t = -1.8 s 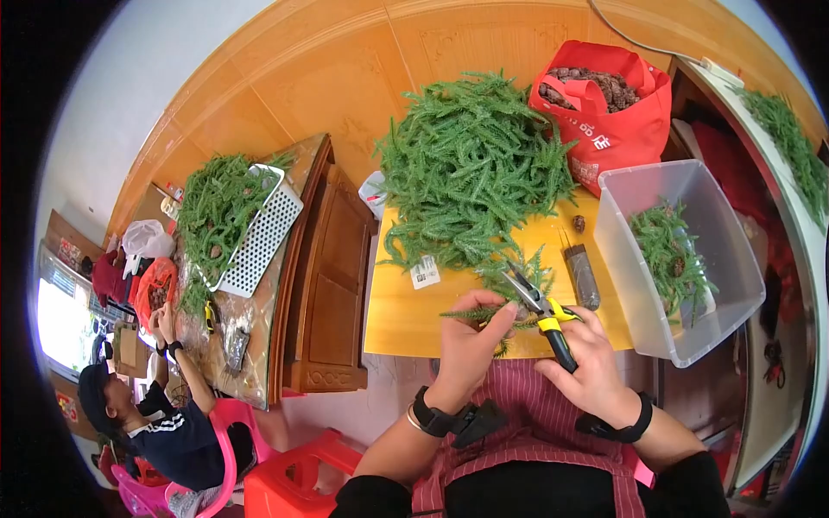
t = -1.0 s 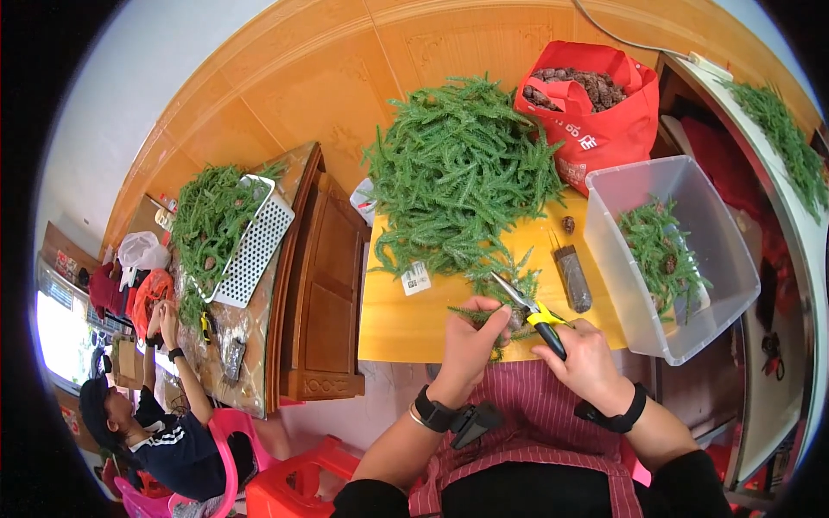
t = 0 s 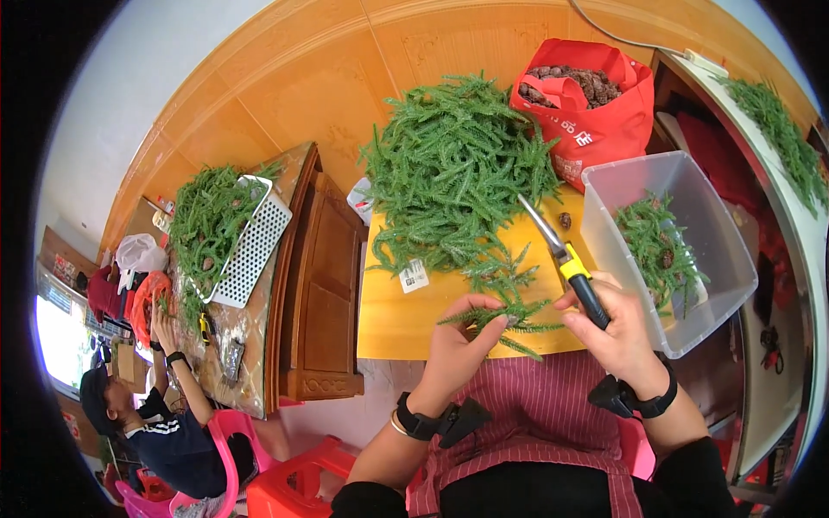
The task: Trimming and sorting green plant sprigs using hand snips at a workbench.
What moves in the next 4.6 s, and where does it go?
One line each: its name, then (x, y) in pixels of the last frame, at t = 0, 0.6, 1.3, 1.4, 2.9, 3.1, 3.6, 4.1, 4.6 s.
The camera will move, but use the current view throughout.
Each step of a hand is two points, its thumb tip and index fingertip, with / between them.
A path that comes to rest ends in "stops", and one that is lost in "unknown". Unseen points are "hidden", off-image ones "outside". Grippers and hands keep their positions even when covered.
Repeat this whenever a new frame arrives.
yellow and black needle-nose pliers: (569, 262) (581, 336) (597, 299) (596, 303) (578, 329) (579, 325) (579, 326) (577, 327) (586, 325)
green sprig with pine cone: (510, 316) (507, 325) (526, 347) (524, 348) (497, 324) (496, 322) (498, 322) (498, 322) (513, 335)
left hand: (504, 321)/(497, 306) (505, 330)/(498, 309) (521, 336)/(524, 321) (520, 337)/(522, 321) (515, 314)/(508, 308) (517, 314)/(512, 305) (518, 313)/(512, 304) (514, 313)/(510, 304) (514, 325)/(507, 316)
right hand: (571, 315)/(573, 300) (593, 382)/(608, 356) (601, 361)/(605, 332) (603, 363)/(609, 332) (582, 384)/(597, 347) (582, 379)/(596, 341) (583, 379)/(598, 342) (579, 382)/(597, 349) (593, 386)/(598, 348)

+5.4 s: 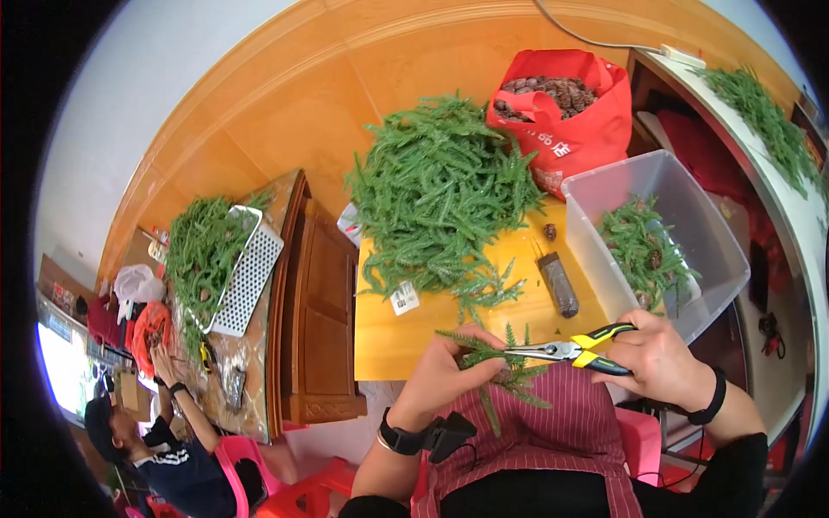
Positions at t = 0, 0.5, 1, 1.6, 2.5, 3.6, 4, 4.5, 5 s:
yellow and black needle-nose pliers: (574, 350) (728, 255) (615, 319) (534, 299) (548, 291) (568, 345) (568, 346) (563, 358) (562, 360)
green sprig with pine cone: (509, 372) (664, 208) hidden hidden hidden hidden hidden hidden hidden
green sprig with pine cone: (490, 290) (490, 290) (490, 290) (507, 316) (513, 350) (488, 354) (499, 376) (502, 385) (502, 387)
left hand: (502, 367)/(500, 349) (463, 321)/(456, 293) (455, 300)/(447, 291) (496, 306)/(492, 302) (509, 370)/(507, 341) (496, 368)/(498, 340) (487, 376)/(499, 359) (483, 372)/(503, 363) (484, 372)/(506, 362)
right hand: (601, 382)/(611, 359) (731, 308)/(740, 283) (627, 368)/(614, 354) (534, 353)/(534, 320) (547, 354)/(575, 347) (583, 395)/(593, 360) (587, 395)/(593, 364) (579, 401)/(576, 377) (578, 403)/(573, 381)

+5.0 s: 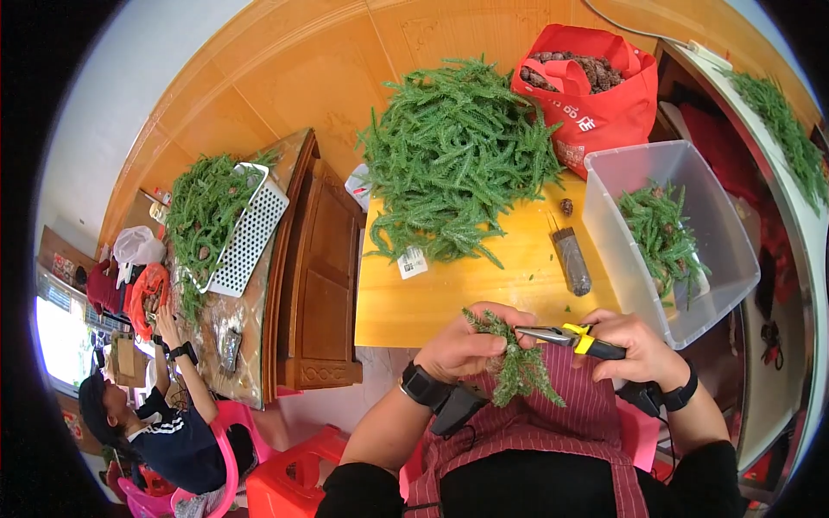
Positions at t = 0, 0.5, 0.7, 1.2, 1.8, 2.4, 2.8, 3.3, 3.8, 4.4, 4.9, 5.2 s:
yellow and black needle-nose pliers: (576, 338) (579, 339) (583, 331) (587, 308) (581, 301) (565, 307) (559, 309) (546, 293) (542, 294) (539, 292) (570, 267) (564, 303)
green sprig with pine cone: (516, 361) (520, 360) (522, 345) (526, 300) (502, 279) (499, 277) (496, 276) (510, 291) (510, 295) (511, 294) (501, 279) (485, 278)
left hand: (497, 343)/(519, 335) (502, 349)/(524, 329) (512, 344)/(522, 324) (513, 313)/(478, 268) (501, 291)/(487, 264) (488, 290)/(486, 263) (482, 286)/(483, 263) (502, 296)/(505, 276) (503, 290)/(500, 280) (506, 294)/(503, 282) (497, 285)/(495, 264) (484, 289)/(478, 268)
right hand: (590, 385)/(585, 362) (591, 384)/(600, 362) (593, 379)/(611, 354) (589, 360)/(611, 335) (585, 354)/(603, 341) (575, 355)/(591, 346) (579, 346)/(571, 351) (561, 339)/(558, 336) (558, 332)/(560, 340) (550, 331)/(547, 338) (572, 318)/(570, 319) (572, 355)/(571, 341)

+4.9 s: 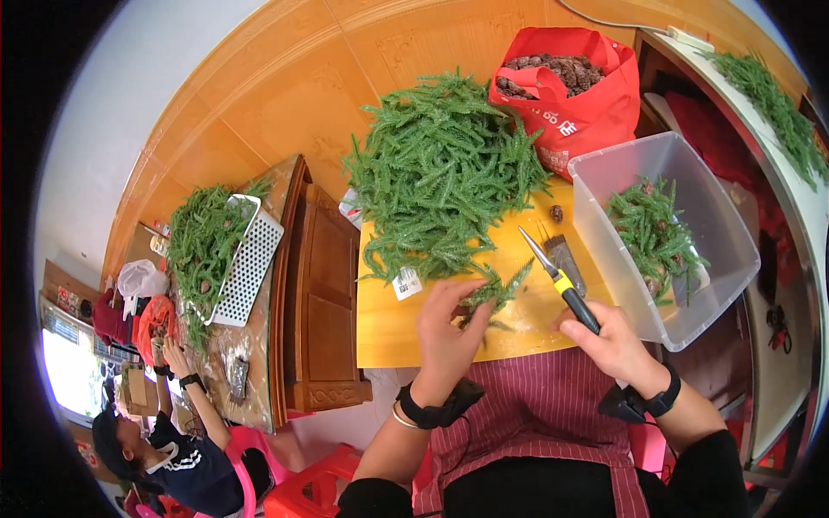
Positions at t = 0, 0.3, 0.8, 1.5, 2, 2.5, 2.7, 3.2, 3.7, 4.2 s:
yellow and black needle-nose pliers: (558, 277) (553, 316) (542, 316) (556, 342) (549, 314) (566, 331) (566, 338) (573, 338) (578, 355) (591, 364)
green sprig with pine cone: (492, 294) (473, 296) (475, 304) (484, 367) (475, 332) (485, 331) (485, 334) (493, 331) (502, 334) (510, 336)
left hand: (487, 302)/(482, 282) (473, 307)/(464, 289) (480, 309)/(467, 297) (479, 359)/(493, 330) (469, 318)/(461, 308) (480, 336)/(470, 320) (486, 339)/(477, 322) (495, 347)/(492, 324) (486, 349)/(498, 332) (488, 358)/(510, 341)
right hand: (563, 329)/(563, 329) (565, 366)/(564, 352) (555, 367)/(561, 352) (572, 385)/(587, 354) (568, 332)/(555, 354) (583, 381)/(597, 360) (584, 386)/(599, 364) (586, 387)/(609, 359) (609, 392)/(617, 383) (637, 358)/(659, 376)

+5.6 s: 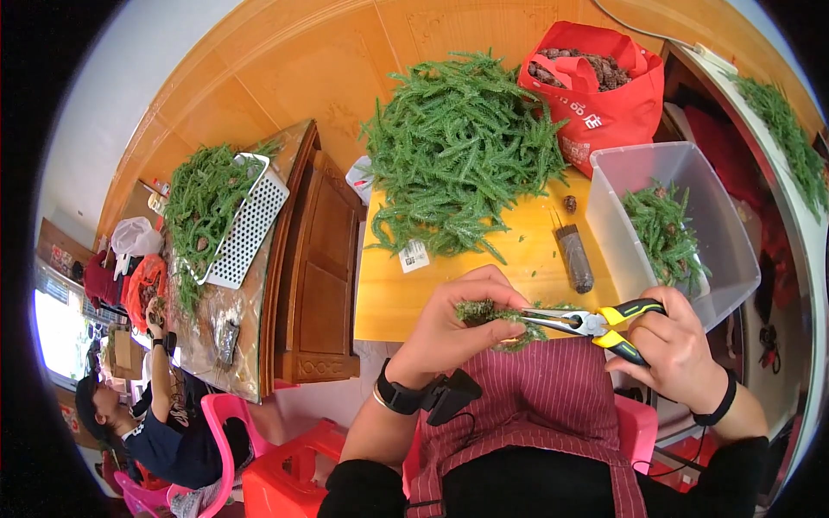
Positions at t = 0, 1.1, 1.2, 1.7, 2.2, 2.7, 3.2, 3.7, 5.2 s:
yellow and black needle-nose pliers: (600, 324) (595, 316) (594, 316) (601, 325) (602, 330) (598, 334) (594, 333) (596, 326) (552, 294)
green sprig with pine cone: (508, 321) (509, 315) (508, 314) (515, 306) (519, 320) (521, 328) (523, 324) (523, 323) (693, 210)
left hand: (520, 333)/(523, 312) (520, 318)/(518, 301) (521, 318)/(517, 301) (516, 323)/(514, 297) (514, 334)/(530, 306) (512, 344)/(535, 322) (512, 341)/(534, 320) (528, 340)/(535, 312) (467, 226)/(463, 220)
right hand: (614, 371)/(634, 338) (605, 376)/(624, 341) (606, 373)/(626, 341) (605, 378)/(618, 340) (610, 367)/(625, 334) (607, 374)/(625, 341) (608, 374)/(621, 342) (607, 381)/(614, 342) (562, 335)/(574, 328)

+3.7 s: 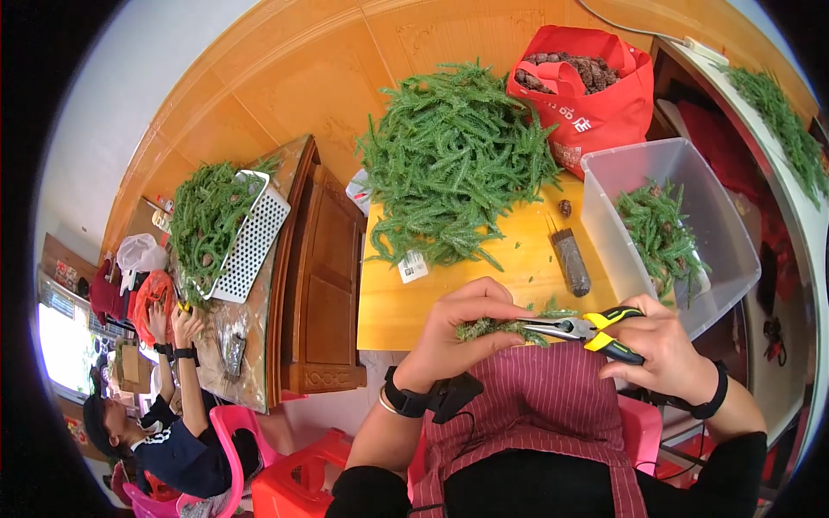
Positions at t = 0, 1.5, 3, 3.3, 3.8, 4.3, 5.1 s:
yellow and black needle-nose pliers: (589, 329) (547, 298) (541, 281) stops
green sprig with pine cone: (518, 328) (684, 206) stops
plain green fir sprig: hidden (480, 216) (537, 275) (537, 276) (528, 272) (526, 269) (530, 281)
left hand: (520, 344)/(526, 317) (461, 235)/(457, 230) (498, 278)/(508, 257) (499, 278)/(507, 258) (489, 270)/(503, 261) (480, 261)/(507, 265) (515, 287)/(514, 254)
right hand: (603, 383)/(608, 343) (559, 339)/(571, 331) (564, 271)/(550, 260) (560, 284)/(552, 255) (564, 285)/(549, 263) (555, 286)/(556, 267) (549, 296)/(553, 275)

